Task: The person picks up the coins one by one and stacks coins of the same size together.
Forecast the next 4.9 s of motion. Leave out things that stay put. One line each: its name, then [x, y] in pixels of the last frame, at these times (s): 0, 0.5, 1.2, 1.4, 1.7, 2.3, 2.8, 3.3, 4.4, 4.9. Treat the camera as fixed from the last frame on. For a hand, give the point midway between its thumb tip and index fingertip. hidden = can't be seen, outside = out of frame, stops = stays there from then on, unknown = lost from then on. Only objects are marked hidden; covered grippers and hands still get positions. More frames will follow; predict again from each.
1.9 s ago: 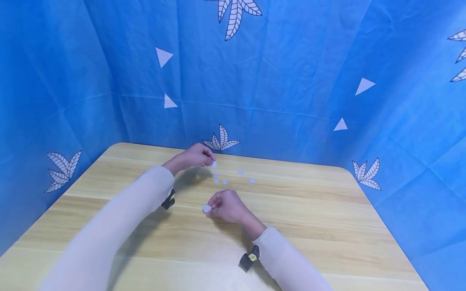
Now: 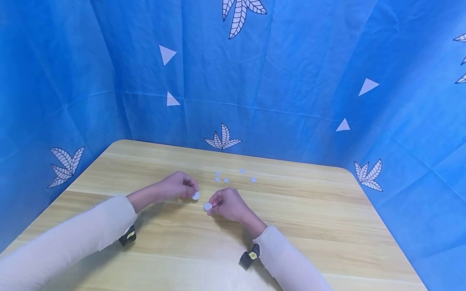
large silver coin: [196, 196] [200, 202] [206, 204] stops
left hand: [192, 193] [196, 201] [201, 204] [201, 204] [200, 204] [201, 209] stops
right hand: [205, 211] [205, 211] [205, 211] [205, 210] [205, 211] [205, 210] [205, 210] [205, 211] [239, 186] [249, 176]

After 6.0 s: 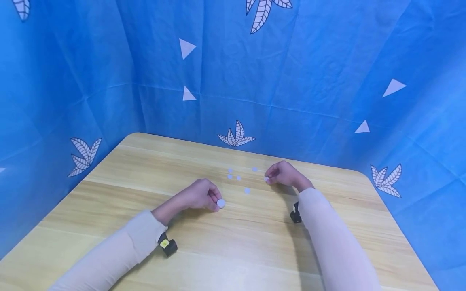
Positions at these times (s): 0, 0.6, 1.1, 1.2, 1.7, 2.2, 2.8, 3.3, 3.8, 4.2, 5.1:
medium silver coin: [267, 179] [268, 182] [270, 190] [270, 192] [266, 201] [259, 208] [254, 210] stops
left hand: [216, 207] [216, 207] [216, 207] [216, 207] [216, 207] [216, 207] [217, 207] [216, 207] [222, 195] [236, 188] [245, 192]
right hand: [263, 180] [267, 183] [269, 191] [269, 193] [264, 203] [258, 210] [252, 212] stops

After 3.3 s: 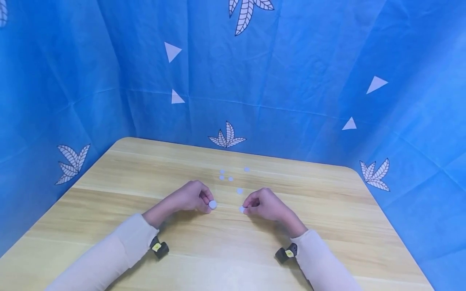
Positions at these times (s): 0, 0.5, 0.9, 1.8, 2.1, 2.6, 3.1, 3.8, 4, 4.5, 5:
medium silver coin: [240, 191] [240, 191] [240, 191] [240, 191] [240, 190] [237, 197] [238, 204] [239, 207] stops
left hand: [207, 208] [212, 196] [227, 188] [236, 193] [236, 191] [233, 196] [233, 204] [234, 206] [233, 207] [233, 210] [234, 210]

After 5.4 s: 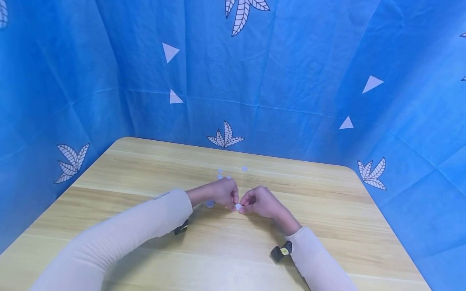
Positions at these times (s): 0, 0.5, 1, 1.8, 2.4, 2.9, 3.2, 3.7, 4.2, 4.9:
medium silver coin: [245, 169] [245, 169] [245, 169] [246, 168] [245, 168] [247, 167] [248, 162] [247, 160] [244, 162] [234, 188]
left hand: [232, 209] [231, 194] [239, 172] [244, 169] [242, 169] [244, 167] [245, 162] [244, 159] [240, 161] [229, 188]

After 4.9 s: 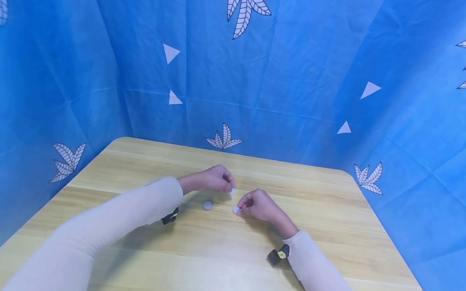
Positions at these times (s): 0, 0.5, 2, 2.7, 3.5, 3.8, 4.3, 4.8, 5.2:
medium silver coin: [232, 191] [232, 207] [235, 208] stops
small silver coin: [218, 179] [218, 179] [218, 179] [218, 179] [218, 179] [218, 179] [218, 179] [210, 182] [202, 186]
left hand: [227, 190] [227, 206] [230, 212] [227, 206] [213, 179] [214, 178] [215, 179] [206, 183] [198, 188]

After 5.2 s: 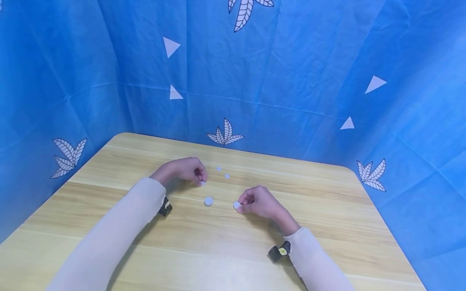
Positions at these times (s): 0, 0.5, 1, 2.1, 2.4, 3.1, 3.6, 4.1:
small silver coin: [203, 183] [195, 190] [191, 196] stops
left hand: [198, 184] [190, 191] [186, 197] stops
right hand: [236, 210] [236, 209] [236, 209] [237, 197] [234, 183] [225, 177] stops

